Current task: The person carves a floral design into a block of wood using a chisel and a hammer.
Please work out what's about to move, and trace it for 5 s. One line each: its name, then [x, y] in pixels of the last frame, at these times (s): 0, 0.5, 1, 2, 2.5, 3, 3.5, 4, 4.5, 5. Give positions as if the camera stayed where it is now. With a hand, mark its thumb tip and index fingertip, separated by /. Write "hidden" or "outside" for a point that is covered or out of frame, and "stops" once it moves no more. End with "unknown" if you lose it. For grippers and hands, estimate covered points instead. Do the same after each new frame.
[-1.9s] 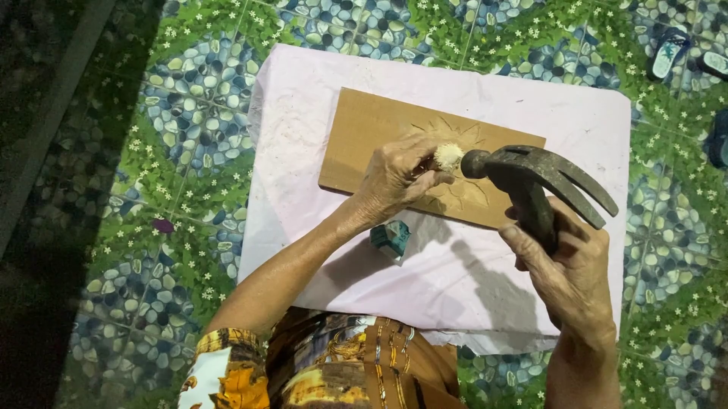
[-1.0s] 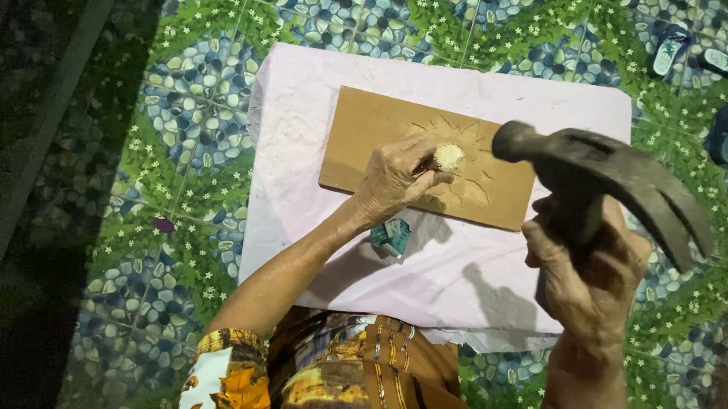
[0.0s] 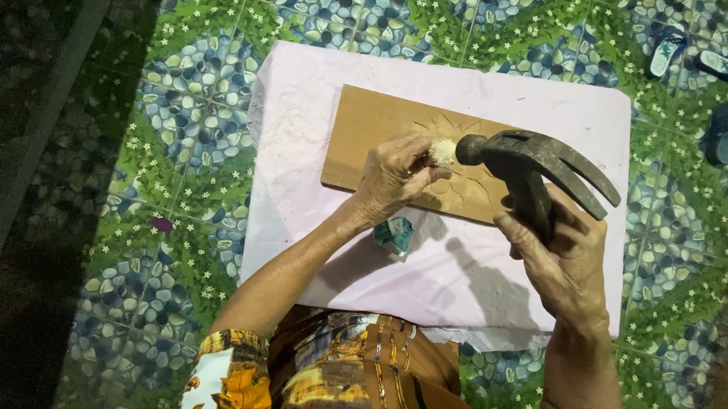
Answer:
claw hammer: [528, 187] [519, 185] [531, 192] [514, 181] [514, 183] [517, 177] [520, 177] [520, 175] [521, 184] [514, 184]
left hand: [454, 174]/[445, 141] [451, 173]/[439, 146] [451, 171]/[440, 139] [459, 171]/[441, 149] [461, 172]/[452, 140] [461, 165]/[430, 163] [458, 167]/[452, 134] [457, 165]/[450, 138] [455, 168]/[448, 130] [453, 167]/[445, 138]
right hand: [500, 219]/[509, 199] [495, 217]/[501, 194] [502, 224]/[507, 208] [493, 207]/[501, 169] [495, 207]/[512, 210] [497, 198]/[512, 199] [504, 197]/[511, 194] [501, 200]/[506, 178] [493, 204]/[502, 178] [494, 207]/[500, 190]

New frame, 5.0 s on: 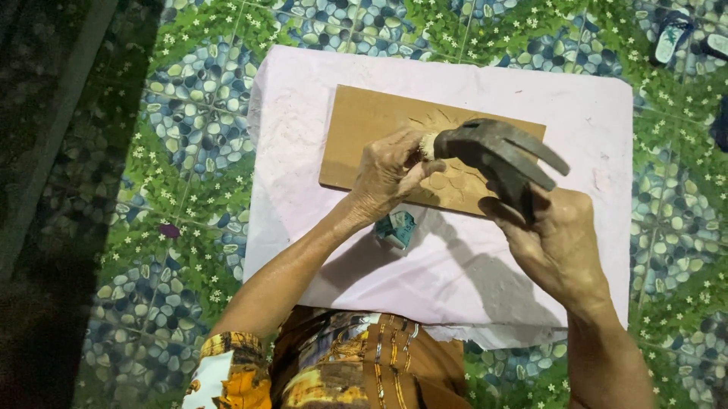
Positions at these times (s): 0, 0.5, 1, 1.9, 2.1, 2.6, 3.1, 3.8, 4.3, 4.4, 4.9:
claw hammer: [510, 178] [519, 189] [488, 192] [545, 200] [543, 203] [502, 183] [512, 187] [522, 194] [520, 194] [518, 194] [543, 194]
wooden-handled chisel: [427, 148] [422, 152] [414, 149] [406, 151] [407, 152] [422, 154] [427, 156] [396, 154] [406, 153] stops
left hand: [447, 164]/[439, 135] [443, 166]/[432, 135] [429, 155]/[425, 147] [433, 167]/[414, 153] [434, 166]/[416, 147] [447, 168]/[436, 148] [451, 169]/[441, 141] [423, 169]/[410, 150] [431, 165]/[418, 152] [430, 164]/[419, 153] [435, 168]/[419, 147]
right hand: [489, 203]/[495, 185] [487, 212]/[500, 180] [469, 213]/[475, 170] [515, 223]/[521, 211] [514, 225]/[521, 211] [475, 207]/[489, 184] [486, 213]/[499, 182] [494, 220]/[499, 204] [490, 221]/[500, 208] [491, 224]/[498, 200] [501, 212]/[517, 186]

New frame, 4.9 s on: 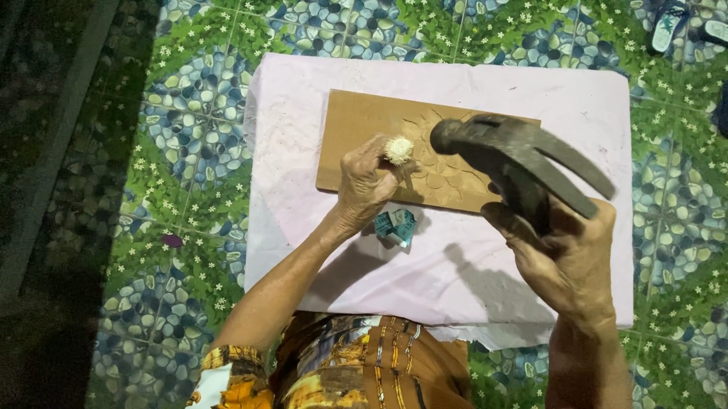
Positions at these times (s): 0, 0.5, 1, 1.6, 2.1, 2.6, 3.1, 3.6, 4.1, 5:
claw hammer: [528, 187] [517, 188] [505, 195] [501, 193] [494, 188] [513, 196] [524, 194] [516, 188] [522, 195] [520, 201]
wooden-handled chisel: [398, 153] [377, 157] [388, 156] [381, 161] [405, 161] [387, 152] [403, 153] [428, 159] [380, 151] [405, 152]
left hand: [425, 167]/[407, 147] [405, 165]/[396, 147] [416, 170]/[401, 155] [410, 170]/[397, 152] [431, 173]/[413, 147] [416, 158]/[407, 144] [429, 165]/[414, 140] [446, 168]/[438, 146] [407, 159]/[397, 139] [419, 155]/[424, 139]
right hand: [488, 207]/[502, 181] [483, 219]/[488, 199] [472, 222]/[481, 200] [467, 217]/[490, 173] [466, 207]/[479, 169] [479, 217]/[488, 199] [486, 217]/[500, 196] [486, 208]/[498, 185] [488, 220]/[495, 207] [486, 224]/[494, 214]

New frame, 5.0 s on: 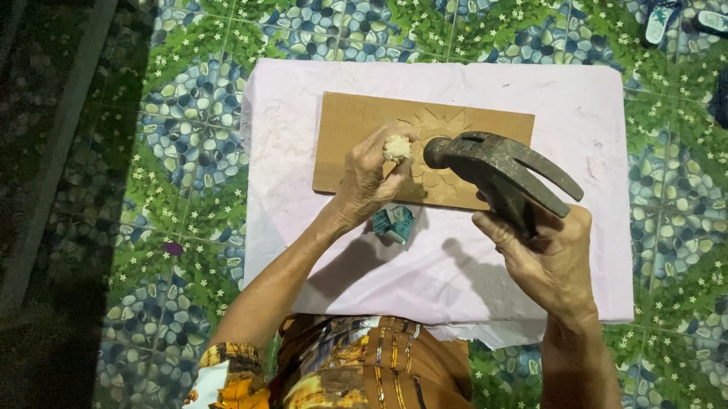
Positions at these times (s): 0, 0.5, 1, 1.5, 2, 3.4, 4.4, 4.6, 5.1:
claw hammer: [510, 195] [482, 191] [479, 202] [490, 207] [482, 204] [490, 212] [489, 202] [520, 204] [526, 226]
wooden-handled chisel: [396, 151] [406, 157] [404, 159] [407, 158] [407, 164] [413, 163] [414, 156] [401, 149] [361, 133]
left hand: [410, 154]/[413, 137] [422, 162]/[424, 144] [410, 170]/[422, 153] [415, 168]/[422, 151] [418, 172]/[429, 155] [419, 170]/[426, 152] [416, 165]/[423, 148] [413, 161]/[414, 148] [387, 147]/[375, 120]
right hand: [477, 220]/[484, 209] [457, 209]/[470, 171] [471, 222]/[480, 216] [469, 224]/[478, 214] [467, 218]/[480, 218] [473, 213]/[482, 213] [466, 206]/[479, 205] [485, 211]/[496, 206] [506, 224]/[504, 215]

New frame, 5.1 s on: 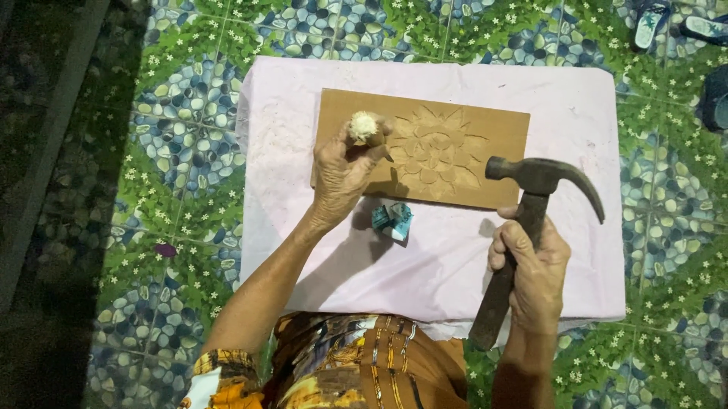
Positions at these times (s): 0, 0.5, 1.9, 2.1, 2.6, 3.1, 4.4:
claw hammer: [527, 224] [531, 239] [565, 246] [557, 249] [548, 248] [549, 253] [542, 255]
wooden-handled chisel: [364, 132] [465, 174] [473, 171] [472, 172] [469, 171] [472, 171] [465, 177]
left hand: [390, 145]/[378, 118] [464, 184]/[477, 157] [495, 189]/[498, 179] [518, 216]/[499, 180] [516, 209]/[498, 180] [495, 192]/[500, 179] [488, 194]/[490, 188]
right hand: [507, 222]/[505, 214] [511, 239]/[509, 232] [542, 238]/[548, 231] [539, 240]/[536, 234] [532, 239]/[530, 234] [530, 247]/[529, 243] [520, 254]/[520, 247]

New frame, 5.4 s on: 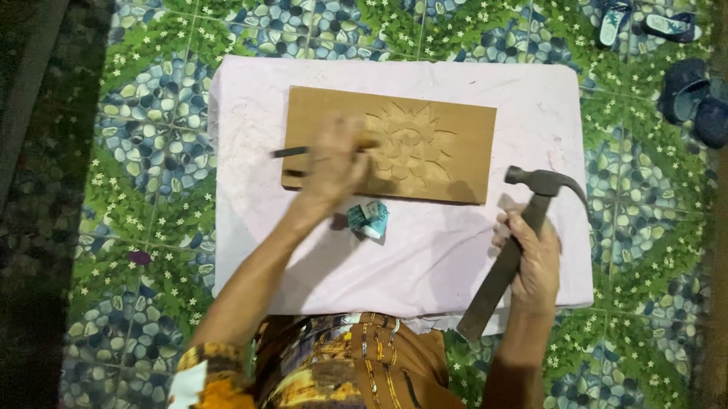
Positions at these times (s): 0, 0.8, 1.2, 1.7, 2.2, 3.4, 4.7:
claw hammer: [523, 232] [495, 223] [503, 235] [465, 245] [465, 248] [528, 275] [517, 276]
wooden-handled chisel: [328, 148] [262, 187] [254, 192] [402, 184] [445, 192] stops
wooden board with carved flower: [389, 145] [382, 158] [383, 171] [388, 169] stops
left hand: [369, 157]/[369, 135] [289, 183]/[282, 171] [283, 192]/[281, 178] [426, 204]/[435, 184] [473, 221]/[467, 205] [474, 199]/[462, 202] [475, 199]/[461, 205]
right hand: [510, 214]/[513, 211] [479, 209]/[482, 207] [488, 219]/[494, 218] [457, 229]/[456, 221] [459, 238]/[464, 229] [507, 262]/[526, 257] [497, 266]/[509, 262]

